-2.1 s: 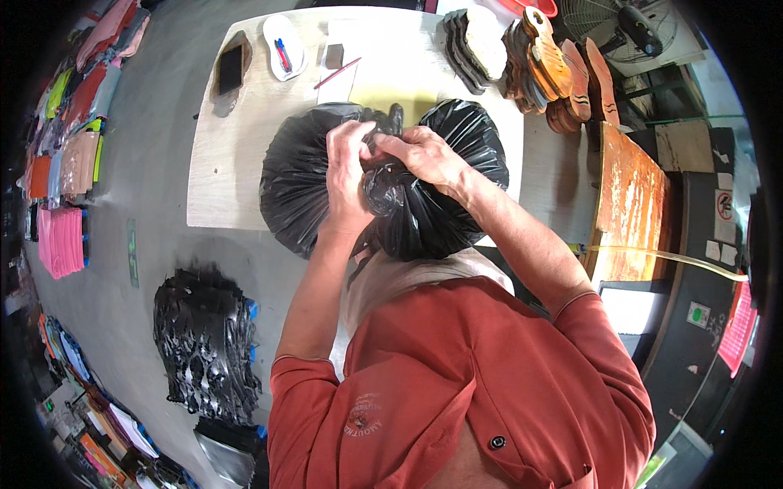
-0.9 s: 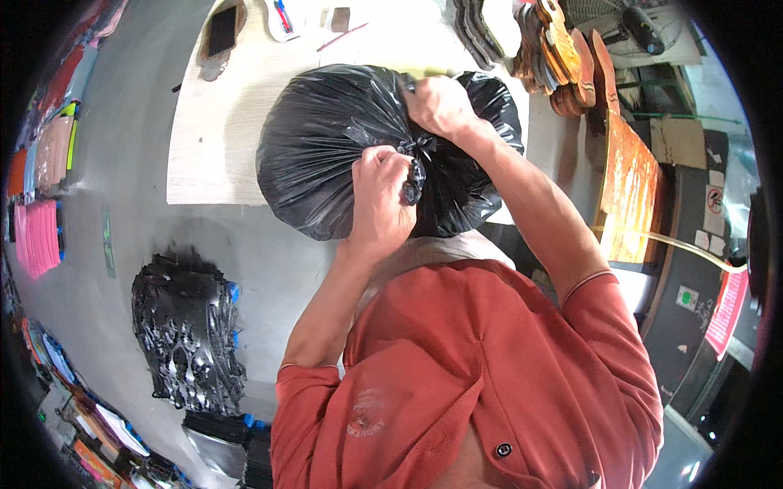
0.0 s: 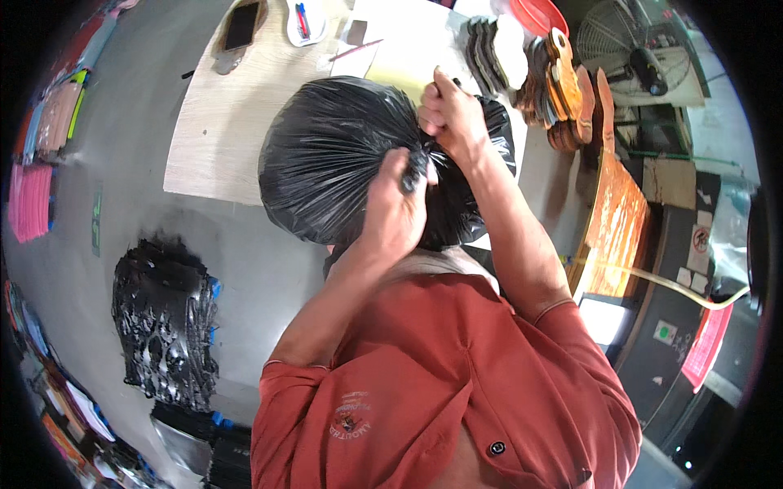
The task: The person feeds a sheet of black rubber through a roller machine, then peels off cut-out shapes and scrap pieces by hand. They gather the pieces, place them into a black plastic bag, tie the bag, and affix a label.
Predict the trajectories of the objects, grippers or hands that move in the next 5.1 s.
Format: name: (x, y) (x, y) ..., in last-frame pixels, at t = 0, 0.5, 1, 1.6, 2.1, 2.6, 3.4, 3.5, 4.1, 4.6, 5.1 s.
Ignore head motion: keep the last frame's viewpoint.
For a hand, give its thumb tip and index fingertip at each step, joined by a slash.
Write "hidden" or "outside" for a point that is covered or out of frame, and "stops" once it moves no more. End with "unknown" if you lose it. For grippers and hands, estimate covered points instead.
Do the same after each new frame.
left hand: (418, 161)/(420, 161) (409, 120)/(403, 89) (422, 131)/(422, 142) (425, 141)/(416, 156) (423, 149)/(426, 139) (416, 156)/(418, 124) (409, 140)/(417, 120) (408, 140)/(416, 120) (406, 167)/(416, 150) (407, 179)/(420, 164) (293, 199)/(259, 200)
right hand: (432, 76)/(426, 94) (415, 138)/(416, 138) (454, 104)/(436, 94) (422, 137)/(416, 113) (435, 163)/(433, 155) (420, 160)/(420, 120) (426, 152)/(422, 119) (425, 151)/(422, 119) (425, 150)/(416, 123) (409, 128)/(411, 113) (405, 175)/(393, 129)

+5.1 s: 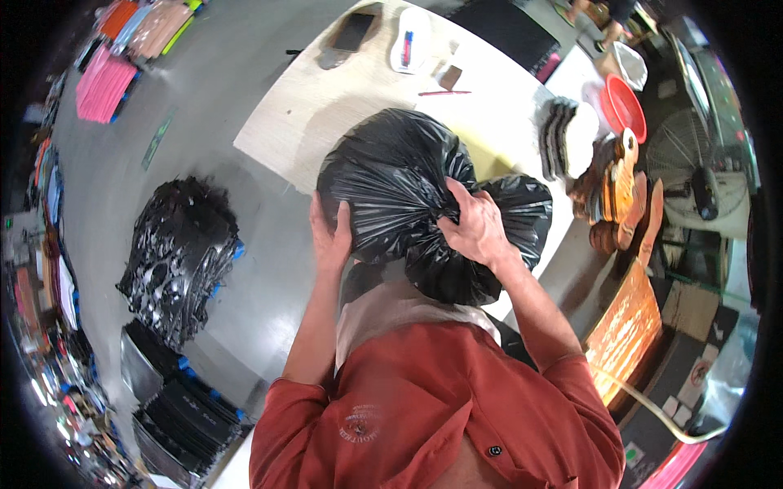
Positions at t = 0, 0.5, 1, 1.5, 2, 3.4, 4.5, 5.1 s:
tied black plastic bag: (428, 205) (426, 202) (333, 139) (314, 132) (315, 148) stops
left hand: (342, 203)/(313, 191) (339, 205)/(333, 209) (253, 150)/(264, 155) (230, 145)/(249, 144) (338, 273)/(345, 264) (430, 207)/(439, 189) stops
right hand: (445, 221)/(450, 177) (455, 212)/(457, 167) (309, 127)/(308, 67) (288, 126)/(296, 89) (398, 230)/(403, 217) (455, 205)/(458, 186) stops

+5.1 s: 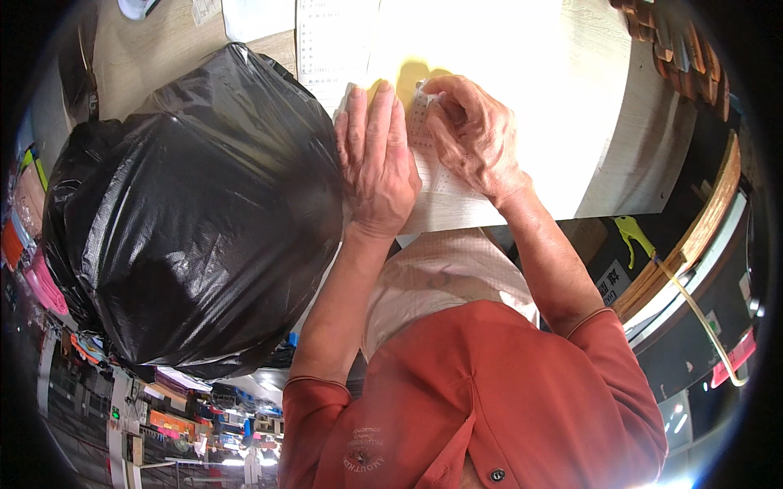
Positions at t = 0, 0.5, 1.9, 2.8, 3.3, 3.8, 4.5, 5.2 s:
tied black plastic bag: (196, 210) (196, 210) (196, 210) (196, 210) (196, 210) (196, 210) (177, 211) (217, 163)
white label sticker: (421, 115) (420, 114) (341, 457) (168, 316) (175, 310) (166, 350) (173, 298) (270, 303)
left hand: (402, 136)/(396, 96) (400, 131)/(395, 95) (434, 155)/(434, 118) (277, 310)/(216, 293) (290, 306)/(236, 291) (265, 334)/(235, 326) (138, 277)/(117, 249) (211, 346)/(204, 332)
right hand: (431, 106)/(424, 73) (433, 94)/(429, 79) (401, 443)/(384, 454) (157, 249)/(139, 240) (146, 233)/(152, 223) (133, 268)/(123, 248) (373, 249)/(377, 232) (361, 215)/(333, 192)

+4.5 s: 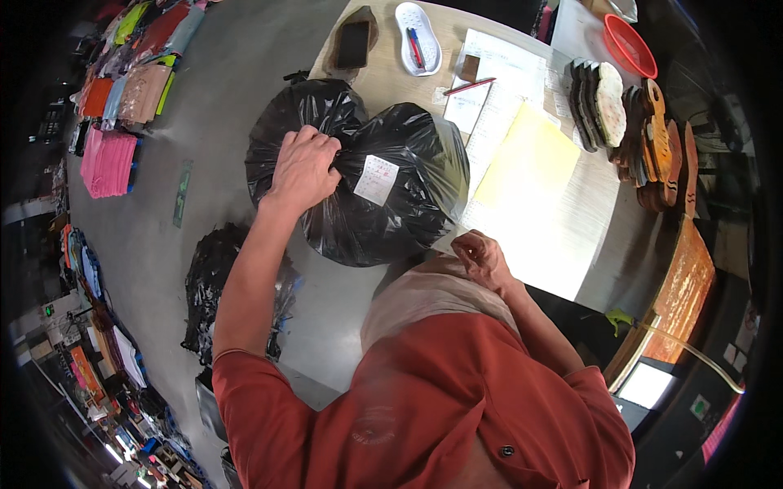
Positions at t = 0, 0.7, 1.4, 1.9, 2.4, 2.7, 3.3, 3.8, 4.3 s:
tied black plastic bag: (355, 174) (373, 177) (270, 203) (212, 188) (255, 154) (280, 135) stops
white label sticker: (376, 180) (416, 219) (213, 218) (172, 157) (232, 135) (265, 120) (272, 112) stops
left hand: (329, 169)/(335, 147) (363, 222)/(352, 220) (211, 256)/(204, 265) (188, 196)/(186, 208) (236, 161)/(235, 171) (266, 141)/(267, 149) (295, 190)/(298, 197) (251, 190)/(251, 197) (241, 205)/(245, 210)
right hand: (455, 257)/(459, 251) (449, 245)/(434, 231) (354, 182)/(344, 181) (314, 115)/(323, 99) (315, 131)/(334, 109) (315, 139)/(342, 117) (307, 144)/(332, 123) (305, 133)/(324, 110) (309, 154)/(322, 147)

